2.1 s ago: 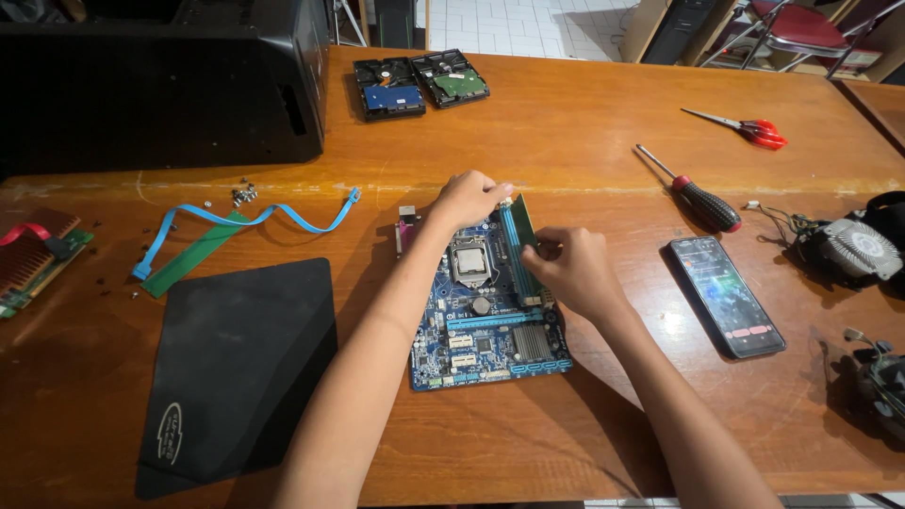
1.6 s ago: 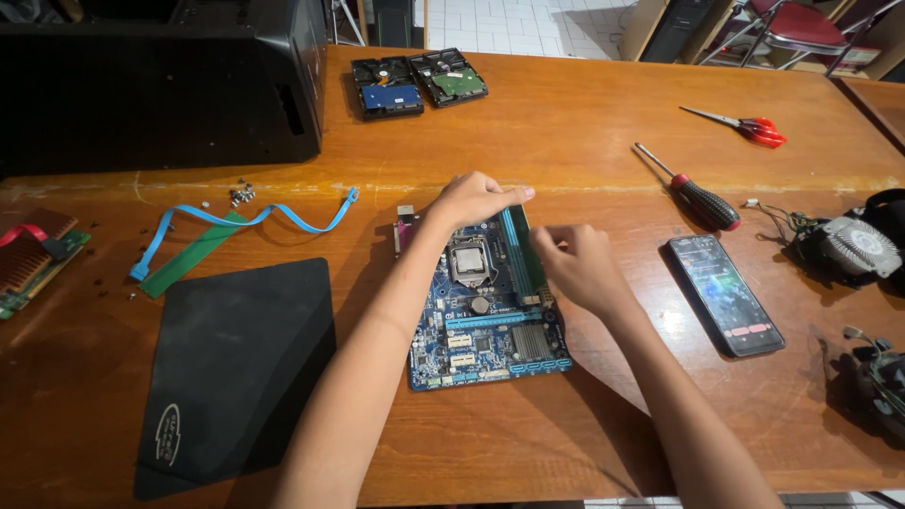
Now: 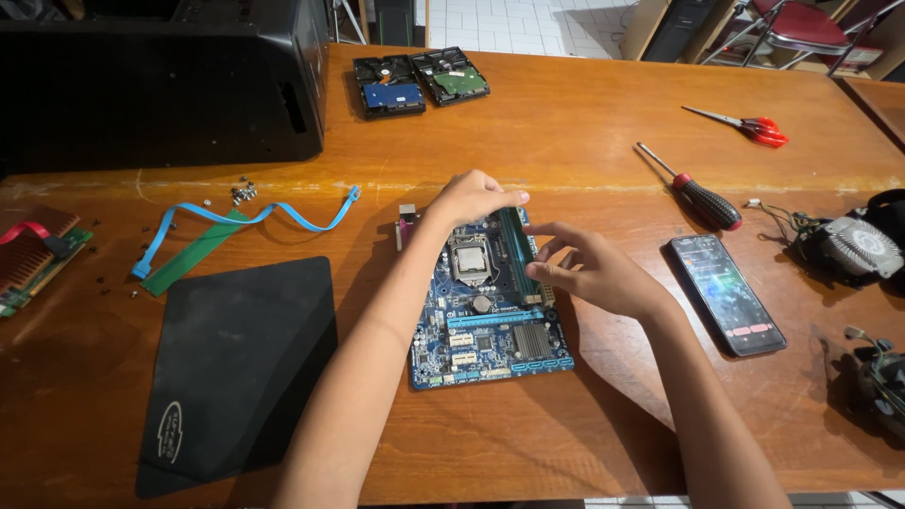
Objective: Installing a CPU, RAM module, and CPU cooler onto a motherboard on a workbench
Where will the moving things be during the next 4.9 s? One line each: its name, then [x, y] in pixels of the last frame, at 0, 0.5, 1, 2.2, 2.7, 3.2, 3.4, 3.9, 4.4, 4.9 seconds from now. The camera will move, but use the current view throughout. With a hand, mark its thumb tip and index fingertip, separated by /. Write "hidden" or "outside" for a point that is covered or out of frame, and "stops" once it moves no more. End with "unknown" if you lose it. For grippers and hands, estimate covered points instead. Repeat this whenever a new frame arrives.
left hand: [524, 200]/[505, 214] [522, 200]/[504, 211] [529, 201]/[512, 205] [515, 185]/[506, 198] [531, 202]/[522, 201] [529, 202]/[521, 204] [528, 200]/[522, 201] [529, 194]/[526, 197] stops
right hand: [528, 270]/[523, 231] [515, 277]/[527, 246] [512, 275]/[526, 253] [533, 265]/[530, 266] [513, 270]/[508, 270] [508, 275]/[505, 265] [502, 275]/[511, 261] [510, 269]/[498, 270] [515, 268]/[505, 287] [511, 260]/[497, 279]

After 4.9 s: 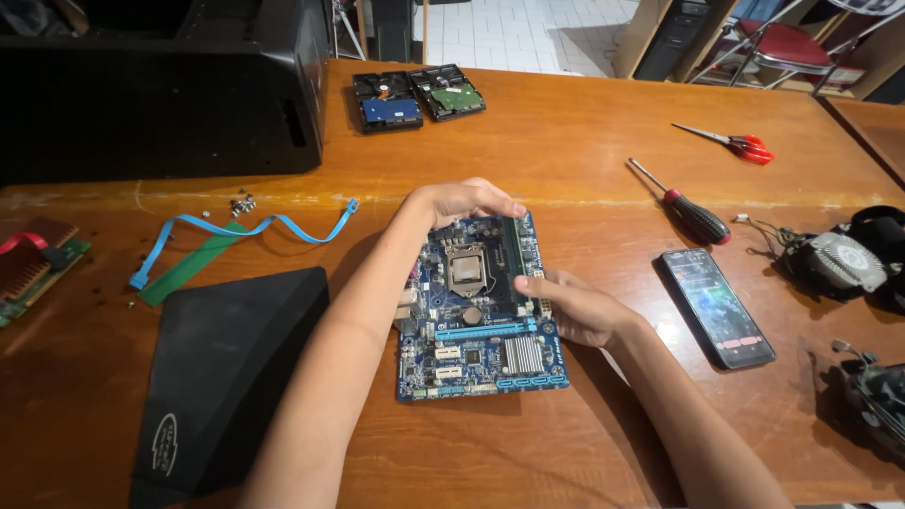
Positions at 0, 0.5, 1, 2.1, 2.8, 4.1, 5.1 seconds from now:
green RAM stick: [516, 256] [520, 269] [523, 273] [524, 284] stops
green RAM stick: [192, 264] [192, 264] [192, 264] [192, 264] [192, 264] [161, 273] [533, 250]
left hand: [522, 205]/[523, 210] [533, 215]/[532, 220] [533, 212]/[528, 228] [533, 203]/[521, 222] [401, 181]/[421, 178] [185, 274]/[187, 277] [489, 204]/[500, 200]
right hand: [508, 274]/[493, 293] [528, 217]/[496, 236] [512, 212]/[502, 240] [535, 207]/[523, 233] [532, 232]/[531, 230] [547, 232]/[550, 229] [531, 257]/[535, 224]

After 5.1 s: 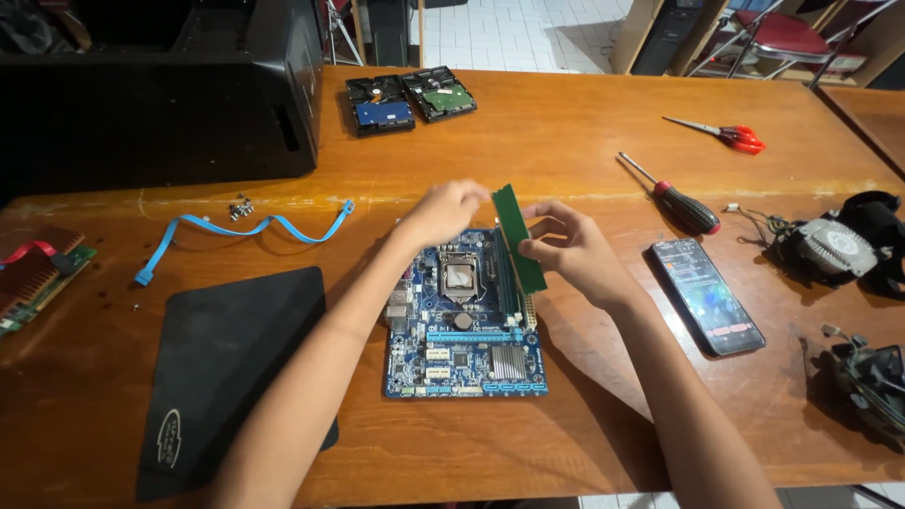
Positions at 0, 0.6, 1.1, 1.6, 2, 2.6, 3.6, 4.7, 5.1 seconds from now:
blue motherboard: [464, 311] [477, 325] stops
green RAM stick: [519, 239] [509, 258] [502, 258] [501, 265] [500, 266] [501, 267] stops
left hand: [478, 197]/[489, 194] [458, 253]/[457, 244] [463, 218]/[467, 221] [473, 223]/[478, 220] [474, 222]/[481, 221] [473, 222]/[481, 221] [474, 222]/[481, 221] [487, 231]/[482, 226] [490, 230]/[489, 226]
right hand: [518, 246]/[521, 215] [515, 267]/[507, 234] [506, 266]/[495, 233] [501, 272]/[495, 238] [501, 271]/[493, 241] [505, 269]/[494, 242] [509, 284]/[496, 251] [506, 293]/[508, 250] [501, 303]/[507, 263]

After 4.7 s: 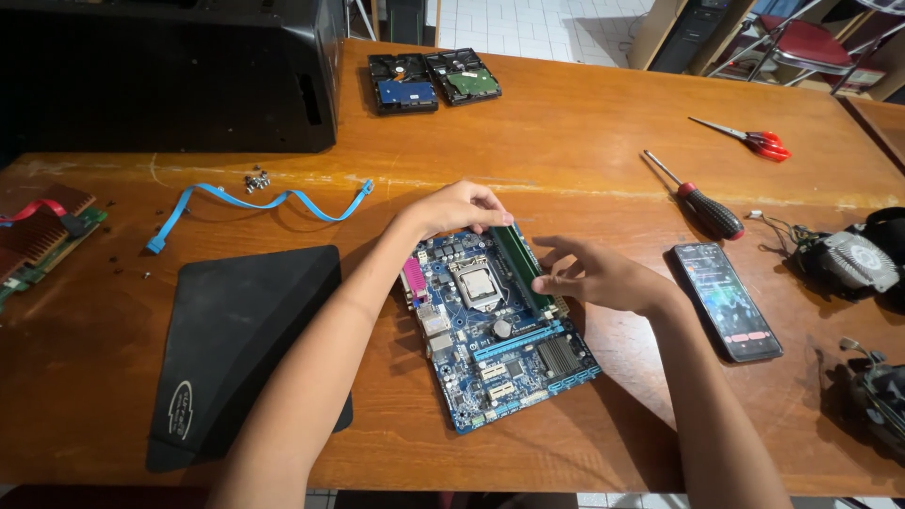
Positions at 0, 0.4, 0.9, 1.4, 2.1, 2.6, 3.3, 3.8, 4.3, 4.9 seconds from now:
blue motherboard: [496, 321] [496, 321] [496, 319] [496, 319] [495, 320] [492, 322] [494, 324] [494, 322] [496, 319] [508, 289]
green RAM stick: [519, 264] [517, 265] [522, 265] [523, 267] [531, 264] [529, 267] [530, 270] [547, 261] stops
left hand: [512, 223]/[505, 217] [515, 222]/[513, 218] [516, 221]/[514, 218] [516, 223]/[513, 220] [517, 219]/[495, 219] [510, 231]/[490, 222] [507, 239]/[488, 226] [530, 185]/[500, 188] [423, 199]/[439, 195] [443, 210]/[451, 199]
right hand: [530, 287]/[532, 244] [525, 296]/[529, 257] [524, 304]/[530, 264] [533, 299]/[532, 266] [529, 254]/[526, 254] [530, 244]/[526, 259] [525, 249]/[526, 261] [528, 234]/[530, 255] [515, 259]/[514, 217] [543, 241]/[547, 211]

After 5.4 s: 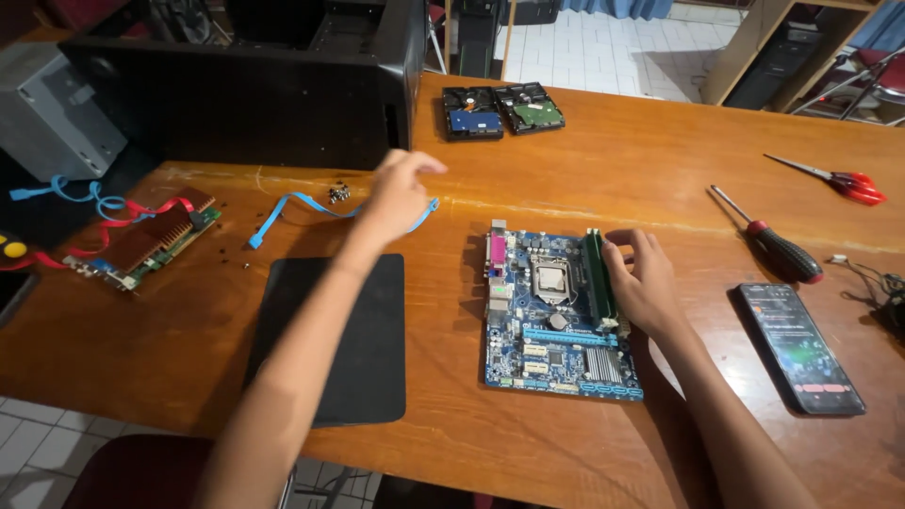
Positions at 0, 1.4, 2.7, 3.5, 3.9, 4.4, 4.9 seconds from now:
blue motherboard: [557, 311] [546, 310] [546, 310] [556, 314] [563, 343] [575, 350] [575, 350]
round CPU cooler with blue fan label: outside outside outside [677, 262] [688, 267] [656, 271] [627, 253]
left hand: [415, 189]/[441, 167] [232, 238]/[236, 227] [266, 209]/[281, 191] [541, 236]/[534, 237] [549, 264]/[549, 257] [625, 256]/[608, 213] [611, 259]/[588, 222]
right hand: [600, 247]/[606, 237] [846, 277]/outside outside [724, 242]/[648, 220] [748, 243]/[651, 226] [662, 275]/[642, 227] [591, 275]/[672, 206]

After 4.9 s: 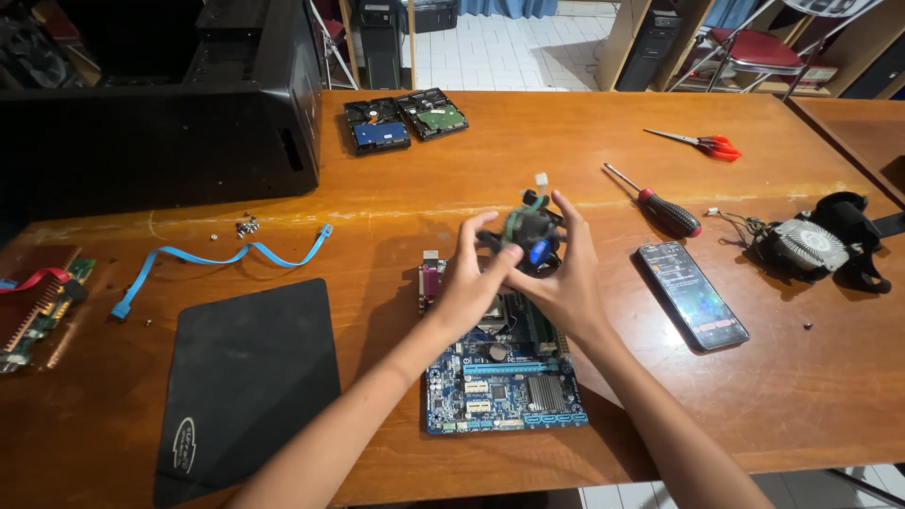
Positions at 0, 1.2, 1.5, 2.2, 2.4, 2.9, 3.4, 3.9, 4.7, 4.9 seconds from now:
round CPU cooler with blue fan label: [529, 242] [516, 266] [508, 251] [485, 230] [489, 230] [486, 227] [490, 237] [520, 253] stops
left hand: [516, 250]/[493, 218] [501, 245]/[511, 221] [489, 227]/[501, 209] [461, 210]/[471, 194] [462, 211]/[473, 196] [459, 208]/[470, 194] [470, 210]/[479, 196] [503, 229]/[507, 193] [484, 224]/[503, 218] [483, 224]/[499, 213]
right hand: [503, 267]/[561, 192] [559, 233]/[551, 223] [567, 227]/[564, 210] [535, 253]/[535, 238] [533, 253]/[538, 244] [529, 260]/[536, 244] [506, 292]/[541, 201] [504, 287]/[514, 220] [505, 279]/[520, 227] [507, 278]/[518, 228]

